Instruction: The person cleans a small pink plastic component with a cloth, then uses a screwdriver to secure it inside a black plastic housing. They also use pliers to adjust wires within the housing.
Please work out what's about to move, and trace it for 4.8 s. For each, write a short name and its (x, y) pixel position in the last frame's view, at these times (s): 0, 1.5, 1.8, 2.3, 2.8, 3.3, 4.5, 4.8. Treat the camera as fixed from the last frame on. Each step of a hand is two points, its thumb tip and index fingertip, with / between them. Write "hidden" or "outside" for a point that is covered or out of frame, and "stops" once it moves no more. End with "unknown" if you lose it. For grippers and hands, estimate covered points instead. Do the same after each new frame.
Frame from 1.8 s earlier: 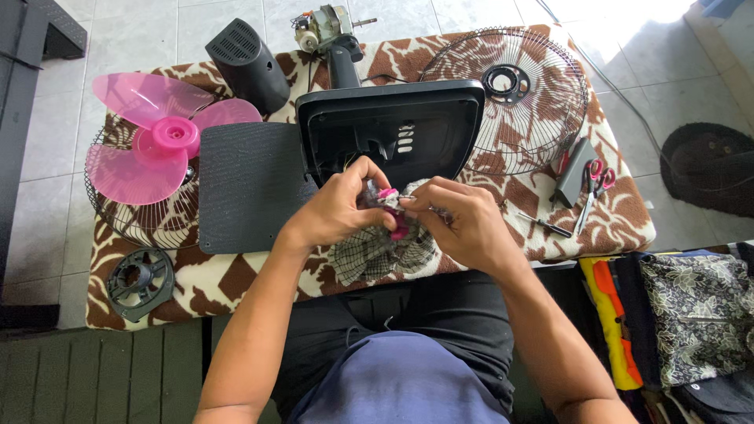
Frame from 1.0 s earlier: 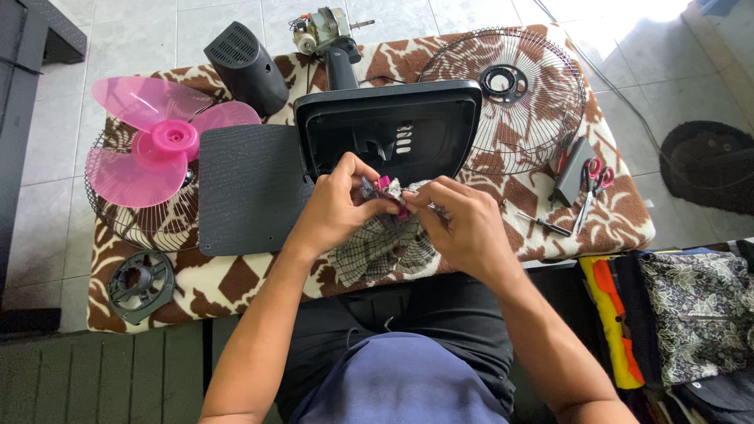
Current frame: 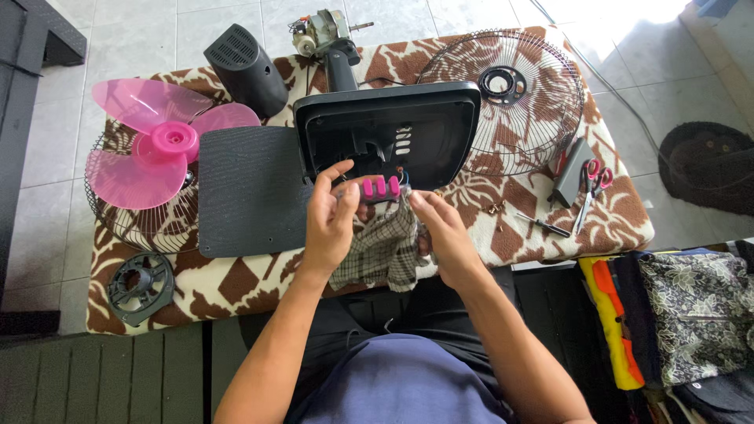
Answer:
pink push-button switch: (379, 190) (385, 207) (388, 206) (378, 197) (398, 194) (400, 184) (409, 144) (406, 143)
checkered cloth: (383, 245) (389, 248) (390, 248) (504, 198) (515, 170) (536, 178) (522, 177) (522, 177)
left hand: (354, 187)/(354, 167) (365, 202)/(361, 170) (370, 199)/(376, 178) (355, 184)/(376, 194) (393, 175)/(386, 178) (394, 185)/(389, 168) (388, 161)/(385, 149) (381, 162)/(378, 150)
right hand: (418, 199)/(401, 201) (413, 199)/(407, 198) (416, 200)/(409, 193) (591, 131)/(562, 133) (555, 111)/(557, 101) (476, 181)/(469, 151) (411, 169)/(420, 152) (408, 167)/(416, 158)

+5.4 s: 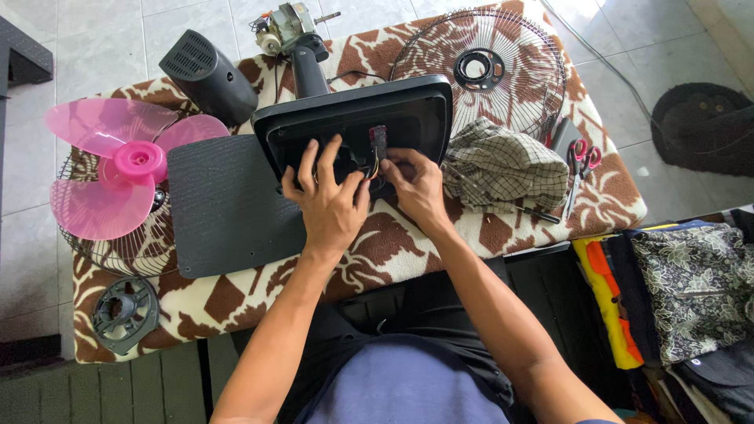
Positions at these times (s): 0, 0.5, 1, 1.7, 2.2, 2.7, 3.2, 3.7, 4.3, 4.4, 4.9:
pink push-button switch: (378, 141) (378, 144) (378, 143) (377, 143) (378, 143) (376, 141) (376, 143) (377, 144) (378, 167) (368, 173) (362, 181)
checkered cloth: (503, 167) (503, 167) (503, 167) (503, 167) (503, 167) (503, 167) (503, 167) (502, 167) (430, 173) (402, 165) (418, 169)
left hand: (368, 183)/(360, 182) (367, 187)/(357, 172) (367, 152)/(341, 114) (382, 146)/(344, 84) (384, 144)/(349, 85) (382, 143)/(342, 84) (384, 147)/(344, 80) (393, 177)/(365, 145) (379, 187)/(366, 178) (370, 193)/(357, 185) (360, 200)/(348, 193)
right hand: (385, 162)/(387, 152) (385, 163)/(388, 154) (384, 164)/(389, 157) (389, 174)/(388, 161) (391, 168)/(392, 160) (389, 170)/(390, 160) (409, 178)/(410, 161) (477, 161)/(498, 120) (443, 156)/(449, 143) (413, 149)/(414, 134) (389, 165)/(378, 157)

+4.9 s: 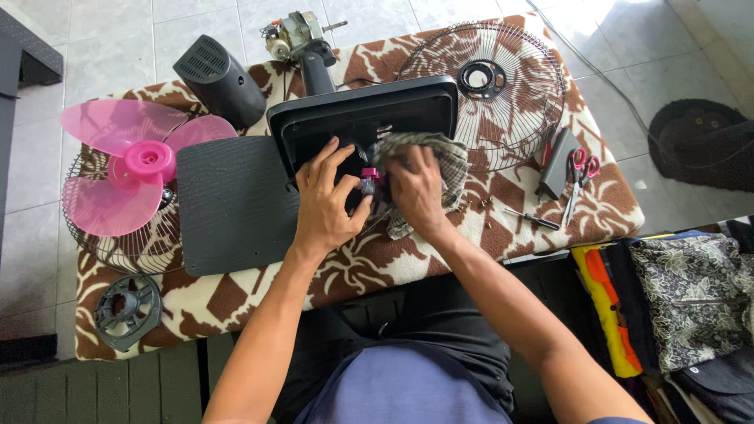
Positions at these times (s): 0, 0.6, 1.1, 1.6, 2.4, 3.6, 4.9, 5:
pink push-button switch: (370, 180) (386, 152) (391, 140) (393, 139) (391, 140) (387, 139) stops
checkered cloth: (424, 171) (514, 120) (507, 114) stops
small metal screw: hidden hidden hidden (479, 214) (440, 194) (420, 184) (396, 137) (394, 133)
left hand: (368, 199)/(357, 192) (389, 172)/(374, 163) (393, 152)/(378, 145) stops
right hand: (396, 167)/(386, 159) (554, 81)/(545, 59) (514, 156)/(505, 155) (479, 220)/(481, 213) (442, 200)/(443, 194) (422, 189)/(422, 185) (398, 141)/(398, 134) (396, 138)/(397, 131)

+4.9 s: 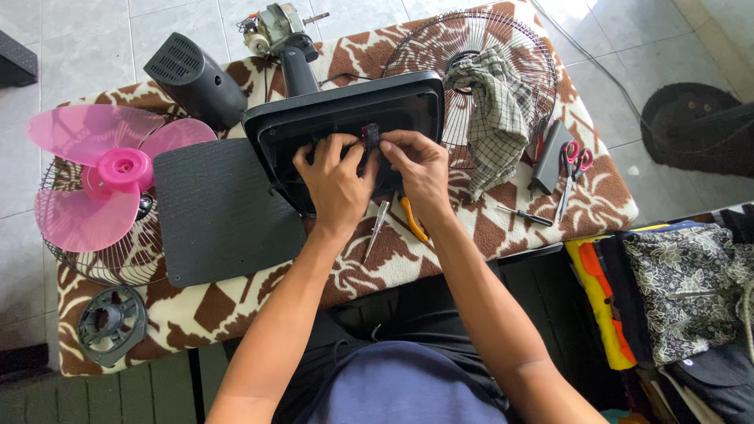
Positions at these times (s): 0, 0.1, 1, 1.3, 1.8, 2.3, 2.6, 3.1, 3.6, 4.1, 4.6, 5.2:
black-handled screwdriver: (528, 217) (528, 217) (528, 217) (528, 217) (528, 217) (528, 217) (528, 217) (537, 222) (403, 172) (376, 159) stops
small metal screw: (381, 140) (379, 136) (373, 128) (370, 126) hidden hidden hidden hidden hidden hidden hidden hidden
left hand: (376, 154)/(364, 146) (375, 155)/(364, 148) (373, 154)/(362, 147) (370, 157)/(360, 148) (355, 159)/(360, 149) (366, 160)/(360, 132) (375, 152)/(362, 133) (378, 152)/(367, 132) stops
right hand: (384, 145)/(383, 137) (381, 141)/(382, 134) (375, 132)/(377, 129) (373, 130)/(380, 129) (370, 127)/(384, 135) (372, 126)/(382, 127) (434, 146)/(439, 144) (535, 226)/(537, 214) (415, 187)/(414, 176) (394, 172)/(396, 164) (387, 173)/(392, 166) (382, 182)/(388, 172)

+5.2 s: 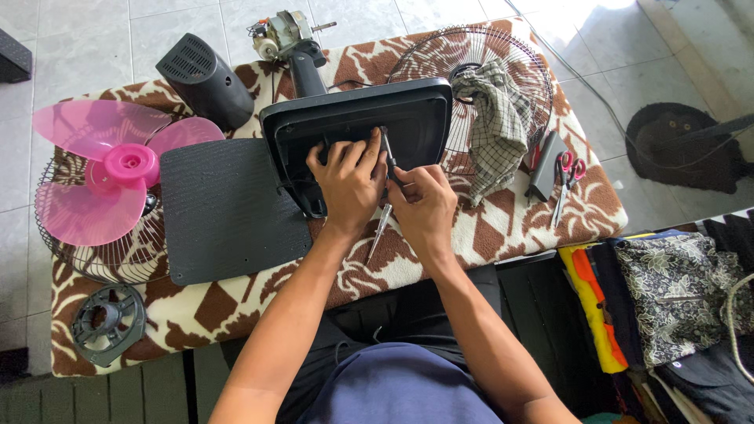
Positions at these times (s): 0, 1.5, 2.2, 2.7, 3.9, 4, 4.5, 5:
left hand: (384, 156)/(378, 132) (383, 155)/(377, 131) (385, 160)/(377, 129) (363, 136)/(353, 106) (376, 127)/(351, 88) stops
right hand: (391, 183)/(396, 174) (401, 156)/(390, 156) (396, 153)/(389, 155) (408, 152)/(407, 149) (402, 156)/(402, 148) (401, 154)/(403, 146) (389, 155)/(398, 145) (396, 148)/(392, 150)

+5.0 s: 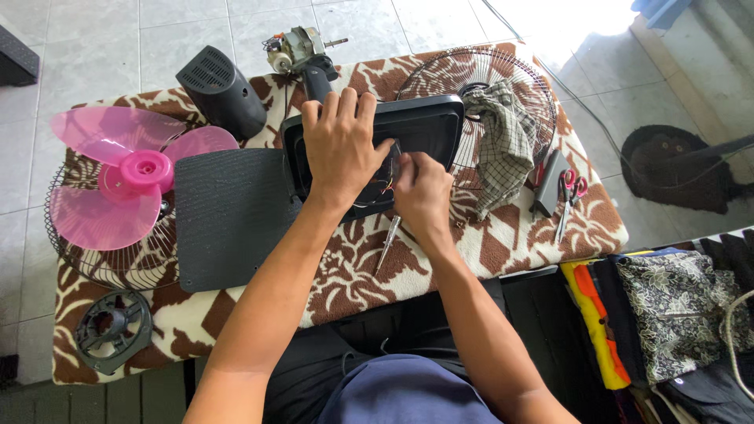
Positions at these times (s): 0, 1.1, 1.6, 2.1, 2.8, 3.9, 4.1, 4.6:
black-handled screwdriver: (403, 163) (401, 158) (402, 155) (437, 183) (508, 244) (469, 249) (450, 259) (427, 260)
small metal screw: hidden hidden hidden hidden (472, 214) (438, 230) (416, 239) (391, 242)
left hand: (390, 140)/(368, 101) (390, 142)/(363, 101) (392, 138)/(363, 104) (392, 143)/(375, 73) (470, 220)/(469, 208) (429, 229)/(425, 222) (404, 239)/(401, 226) (389, 247)/(382, 230)
right hand: (407, 158)/(403, 160) (404, 155)/(405, 155) (403, 152)/(399, 158) (433, 184)/(428, 190) (499, 240)/(502, 228) (464, 248)/(461, 241) (448, 257)/(442, 249) (414, 261)/(411, 250)

